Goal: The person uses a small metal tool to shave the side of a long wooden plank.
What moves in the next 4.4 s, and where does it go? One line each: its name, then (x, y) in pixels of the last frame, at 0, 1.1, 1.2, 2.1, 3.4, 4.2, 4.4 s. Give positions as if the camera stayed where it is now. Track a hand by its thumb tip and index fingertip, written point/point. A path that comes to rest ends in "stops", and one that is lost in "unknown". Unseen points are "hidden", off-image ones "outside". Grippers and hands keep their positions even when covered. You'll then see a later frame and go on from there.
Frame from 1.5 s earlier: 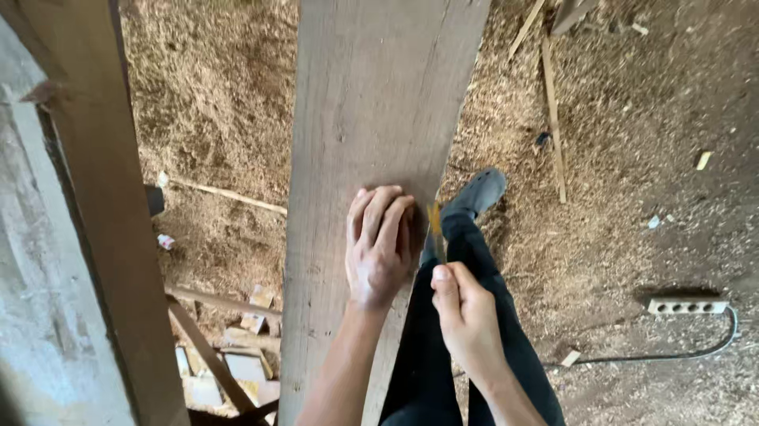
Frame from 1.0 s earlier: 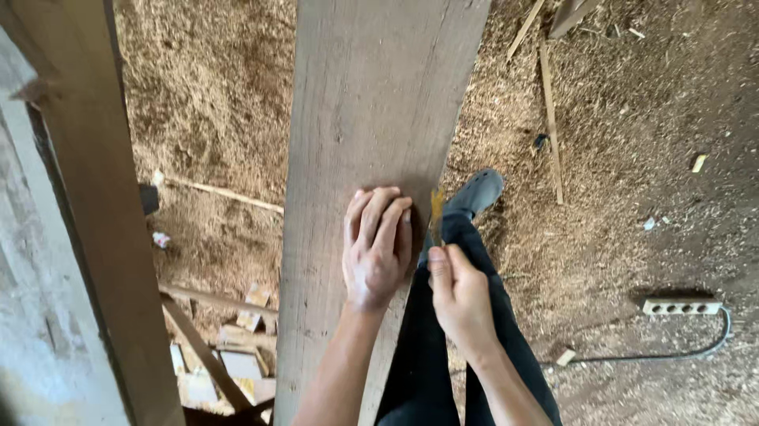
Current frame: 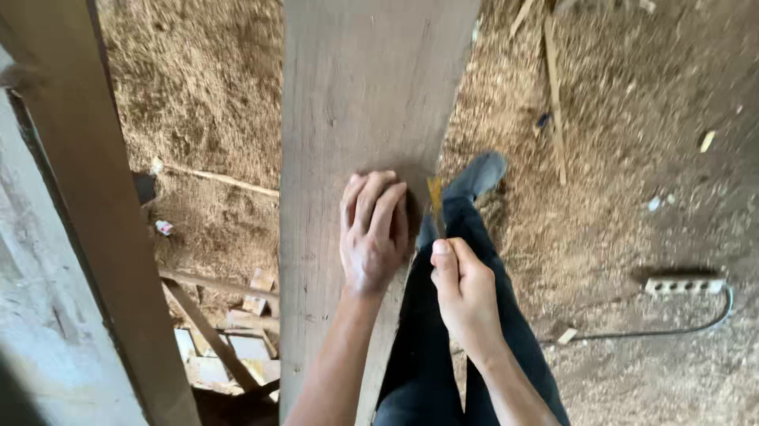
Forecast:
rusty metal scraper with dark handle: (439, 225) (429, 218) (431, 223) (450, 209) (460, 185) (454, 167) (451, 179)
left hand: (399, 210)/(400, 195) (399, 203)/(401, 189) (401, 202)/(402, 187) (400, 178)/(399, 165) (409, 143)/(408, 129) (416, 136)/(415, 123) (411, 131)/(409, 118)
right hand: (436, 253)/(434, 277) (428, 247)/(426, 260) (431, 245)/(427, 263) (445, 237)/(439, 254) (453, 202)/(448, 224) (449, 187)/(449, 202) (443, 181)/(444, 191)

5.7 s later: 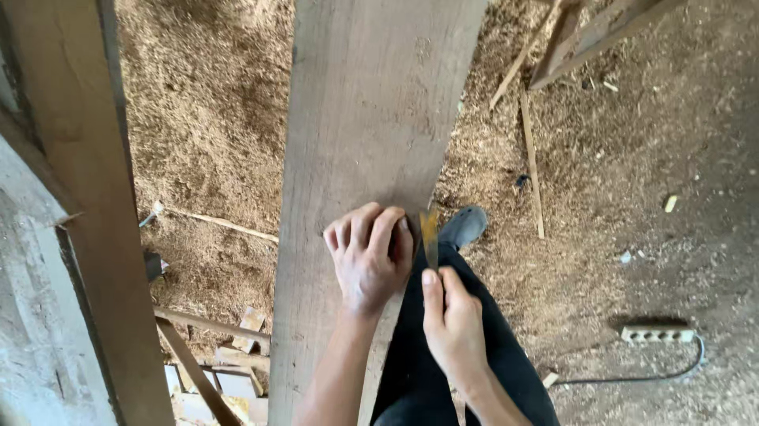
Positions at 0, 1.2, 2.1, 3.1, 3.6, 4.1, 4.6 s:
rusty metal scraper with dark handle: (432, 256) (443, 225) (450, 183) (449, 176) (449, 207) (451, 179) (452, 188)
left hand: (401, 226)/(398, 216) (403, 225)/(401, 216) (401, 220)/(399, 209) (422, 170)/(416, 155) stops
right hand: (429, 271)/(433, 288) (439, 247)/(441, 258) (442, 214)/(446, 235) (446, 203)/(447, 218) (442, 209)/(440, 228) (451, 198)/(451, 216) (451, 200)/(452, 225)

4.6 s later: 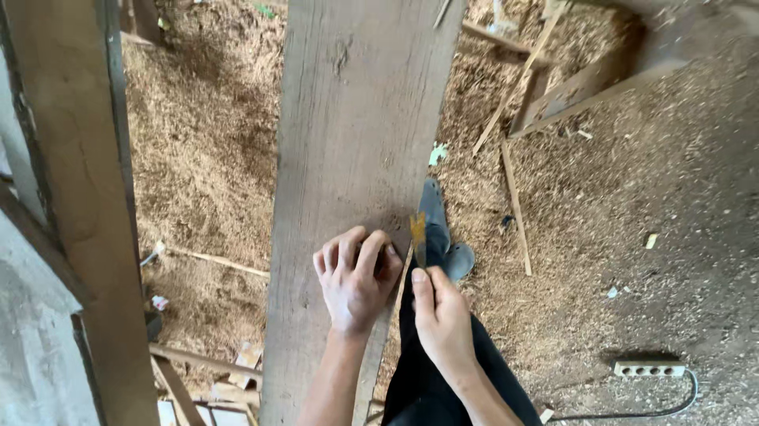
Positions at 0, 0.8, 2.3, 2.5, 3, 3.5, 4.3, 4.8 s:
rusty metal scraper with dark handle: (420, 257) (451, 243) (453, 258) (460, 253) (422, 244) (413, 251) (440, 263) (476, 239)
left hand: (391, 244)/(386, 233) (391, 244)/(385, 232) (436, 198)/(447, 156) (451, 198)/(443, 141) (396, 228)/(395, 207) (389, 226)/(395, 208) stops
right hand: (418, 270)/(420, 290) (465, 249)/(442, 273) (461, 268)/(446, 291) (477, 271)/(461, 291) (421, 266)/(417, 284) (414, 269)/(419, 286) (447, 280)/(432, 304) (487, 257)/(463, 280)

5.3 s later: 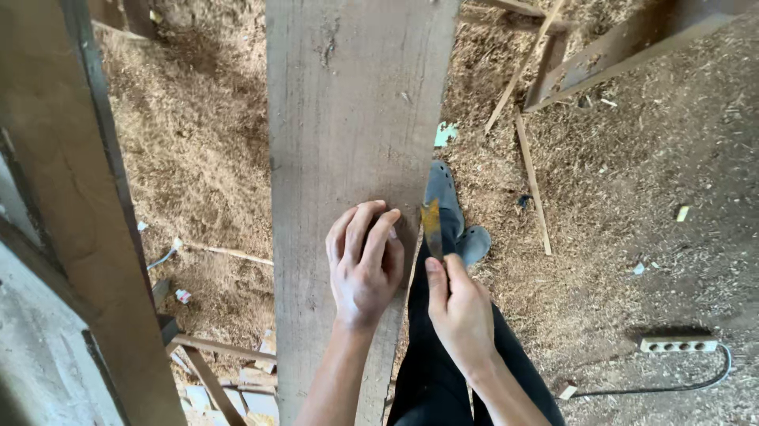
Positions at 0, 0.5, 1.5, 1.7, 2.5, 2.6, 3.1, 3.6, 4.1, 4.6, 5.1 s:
rusty metal scraper with dark handle: (435, 246) (441, 256) (433, 258) (443, 238) (435, 241) (450, 240) (427, 232) (429, 223) (429, 228) (441, 222) (426, 237)
left hand: (389, 232)/(394, 213) (387, 232)/(392, 213) (398, 216)/(397, 199) stops
right hand: (432, 266)/(442, 280) (451, 274)/(443, 304) (437, 271)/(431, 300) (446, 261)/(440, 291) (440, 258)/(432, 284) (445, 252)/(438, 281) (424, 252)/(425, 277) (426, 235)/(416, 258) (431, 243)/(421, 268) (453, 233)/(438, 264) (420, 254)/(421, 272)

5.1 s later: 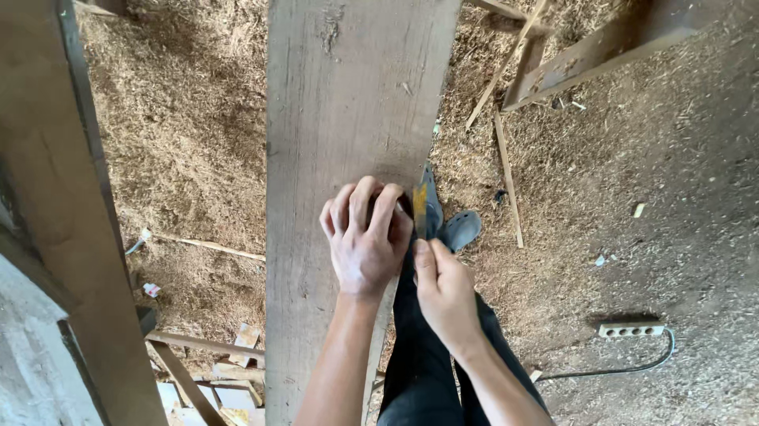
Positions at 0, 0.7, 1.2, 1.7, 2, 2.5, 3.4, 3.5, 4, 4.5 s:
rusty metal scraper with dark handle: (421, 228) (429, 212) (441, 210) (428, 206) (422, 238) (441, 244) (442, 212) (444, 208) (487, 203) (487, 196)
left hand: (399, 209)/(399, 188) (401, 204)/(402, 186) (398, 208)/(401, 188) (400, 209)/(398, 196) (400, 208)/(397, 196) (398, 207)/(399, 196) (401, 206)/(398, 192) (405, 206)/(397, 185) (435, 167)/(444, 149) (455, 119)/(458, 107)
right hand: (416, 244)/(415, 262) (430, 231)/(424, 251) (449, 229)/(444, 263) (431, 235)/(426, 252) (428, 257)/(418, 268) (438, 259)/(430, 281) (459, 220)/(439, 251) (458, 227)/(445, 254) (503, 214)/(493, 245) (499, 206)/(493, 241)

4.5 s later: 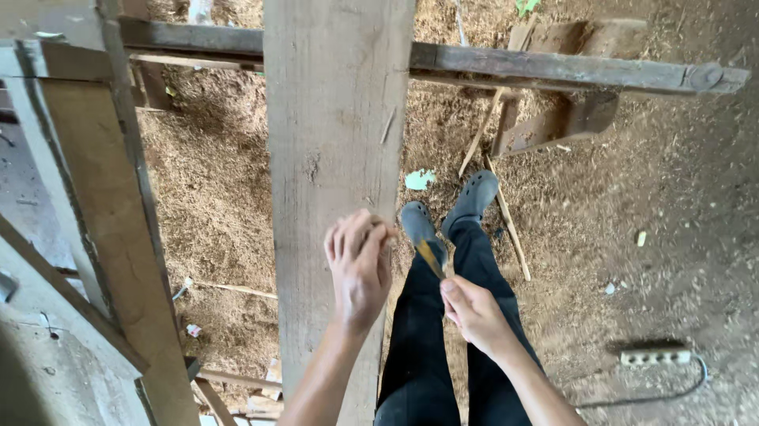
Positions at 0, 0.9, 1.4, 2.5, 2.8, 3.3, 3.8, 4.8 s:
rusty metal scraper with dark handle: (438, 270) (395, 265) (398, 263) (405, 222) (403, 219) (405, 232) (402, 220) (408, 220)
left hand: (392, 232)/(393, 224) (370, 248)/(369, 230) (370, 244)/(368, 230) (366, 230)/(365, 218) (369, 225)/(367, 213) (369, 223)/(365, 210) (376, 204)/(374, 189) (377, 185)/(376, 172)
right hand: (445, 279)/(446, 304) (395, 282)/(395, 300) (397, 276)/(397, 283) (402, 248)/(400, 270) (400, 243)/(405, 264) (396, 237)/(398, 259) (404, 234)/(403, 235) (407, 239)/(404, 259)

